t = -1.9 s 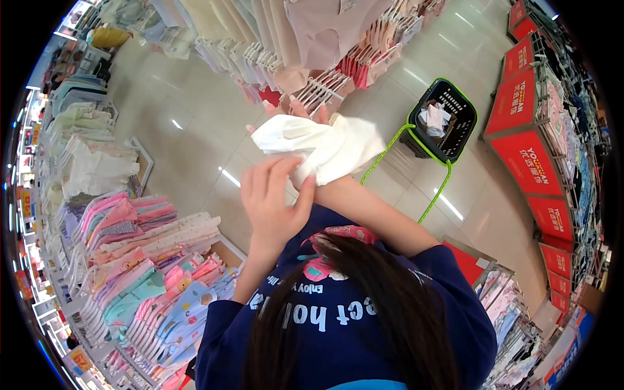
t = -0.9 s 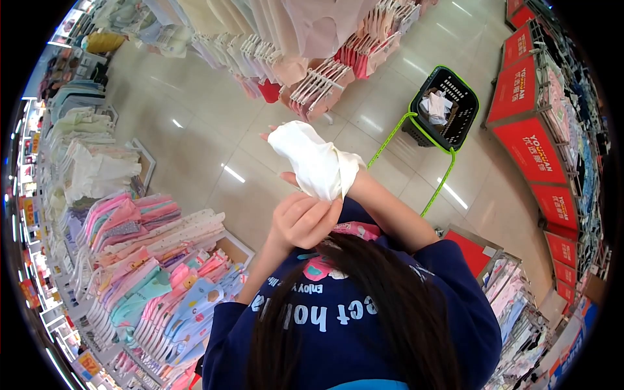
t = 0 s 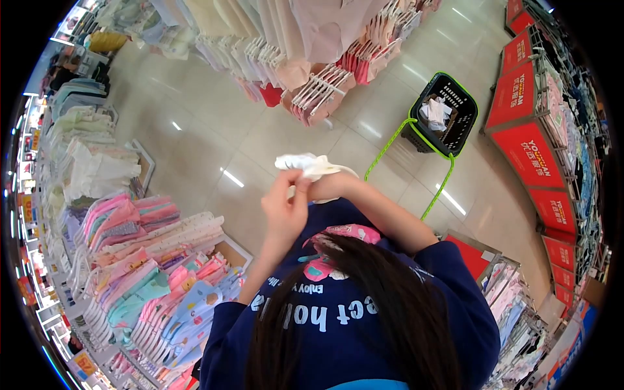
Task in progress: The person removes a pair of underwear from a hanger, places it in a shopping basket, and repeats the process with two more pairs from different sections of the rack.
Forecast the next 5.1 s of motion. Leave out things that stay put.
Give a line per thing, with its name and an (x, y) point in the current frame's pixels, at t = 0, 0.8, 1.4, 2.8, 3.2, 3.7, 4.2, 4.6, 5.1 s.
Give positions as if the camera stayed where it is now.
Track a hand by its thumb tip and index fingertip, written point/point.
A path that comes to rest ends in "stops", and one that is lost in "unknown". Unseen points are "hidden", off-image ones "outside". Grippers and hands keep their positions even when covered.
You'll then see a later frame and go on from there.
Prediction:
cream white underwear: (310, 167) (316, 128) (421, 123) (327, 90) (417, 113) (462, 134) (454, 109) (450, 81) (411, 87)
left hand: (304, 178)/(300, 173) (304, 156)/(295, 113) (361, 156)/(366, 143) (307, 47)/(277, 19) (353, 92)/(346, 57) (393, 95)/(389, 91) (379, 53)/(377, 59) (342, 26)/(342, 26) (349, 38)/(361, 36)
right hand: (295, 201)/(284, 179) (337, 120)/(335, 73) (483, 115)/(480, 84) (369, 129)/(367, 125) (475, 129)/(468, 128) (509, 148)/(503, 144) (510, 127)/(503, 122) (518, 120)/(508, 111) (477, 83)/(464, 80)

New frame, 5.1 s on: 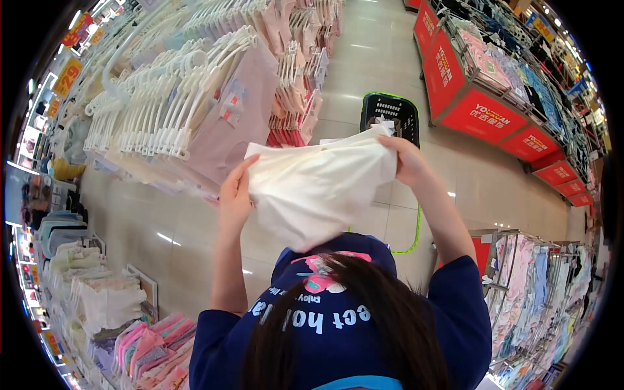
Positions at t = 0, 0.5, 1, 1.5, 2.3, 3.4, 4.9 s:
cream white underwear: (318, 187) (325, 163) (343, 171) (342, 189) (335, 204) (329, 224) (382, 145)
left hand: (247, 173)/(257, 162) (335, 195)/(344, 158) (299, 199)/(291, 170) (286, 177)/(324, 161) (326, 227)/(334, 210) (338, 194)/(335, 187) (273, 240)/(276, 246)
right hand: (381, 137)/(369, 138) (352, 161)/(337, 149) (363, 150)/(351, 141) (366, 145)/(353, 140) (359, 178)/(353, 170) (363, 212)/(355, 204) (370, 157)/(370, 152)

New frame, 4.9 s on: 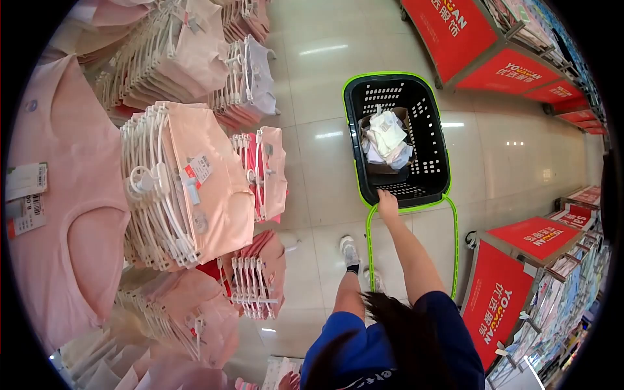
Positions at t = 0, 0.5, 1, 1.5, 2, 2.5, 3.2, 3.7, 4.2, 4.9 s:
black shopping basket with green handle: (397, 140) (400, 149) (404, 161) (401, 178) (382, 236) (349, 288) (285, 341) (246, 357) (224, 365) (214, 359)
left hand: (294, 365)/(299, 365) (307, 368)/(312, 365) outside outside outside (267, 385)/(266, 380) (204, 368)/(205, 364) (181, 358)/(184, 356) (169, 347)/(171, 344) (159, 340)/(160, 337)
right hand: (381, 203)/(379, 191) (409, 306)/(412, 295) (404, 335)/(407, 322) (402, 337)/(410, 332) (368, 366)/(374, 365) outside outside outside outside outside

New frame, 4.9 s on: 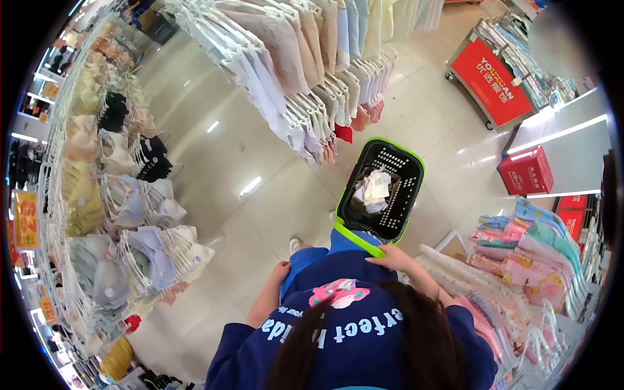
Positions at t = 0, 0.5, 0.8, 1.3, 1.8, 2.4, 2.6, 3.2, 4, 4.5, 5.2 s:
left hand: (289, 264)/(289, 263) (251, 262)/(252, 263) (238, 280)/(240, 281) (230, 285)/(231, 285) (246, 228)/(249, 221) (297, 149)/(302, 131) (311, 133)/(319, 120) (297, 136)/(299, 130) (298, 135)/(301, 127) (298, 134)/(302, 128) (306, 133)/(311, 117)
right hand: (368, 260)/(377, 259) (336, 315)/(345, 307) (329, 324)/(336, 319) (317, 318)/(324, 310) (298, 287)/(306, 283) (316, 158)/(323, 149) (327, 137)/(331, 130) (313, 120)/(317, 115) (329, 107)/(335, 104) (331, 110)/(332, 108) (331, 120)/(331, 115)

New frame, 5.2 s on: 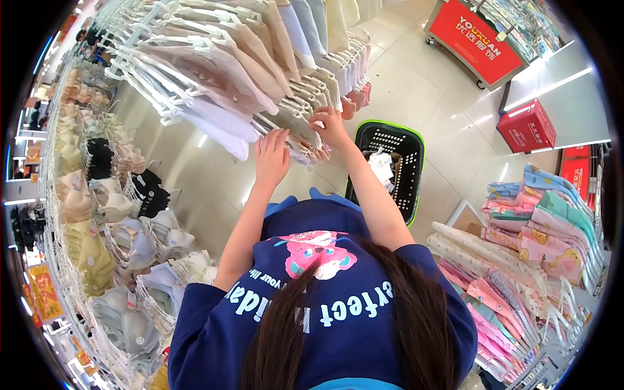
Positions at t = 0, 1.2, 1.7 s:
right hand: (312, 127)/(310, 122) (291, 109)/(295, 105) (289, 109)/(292, 105)

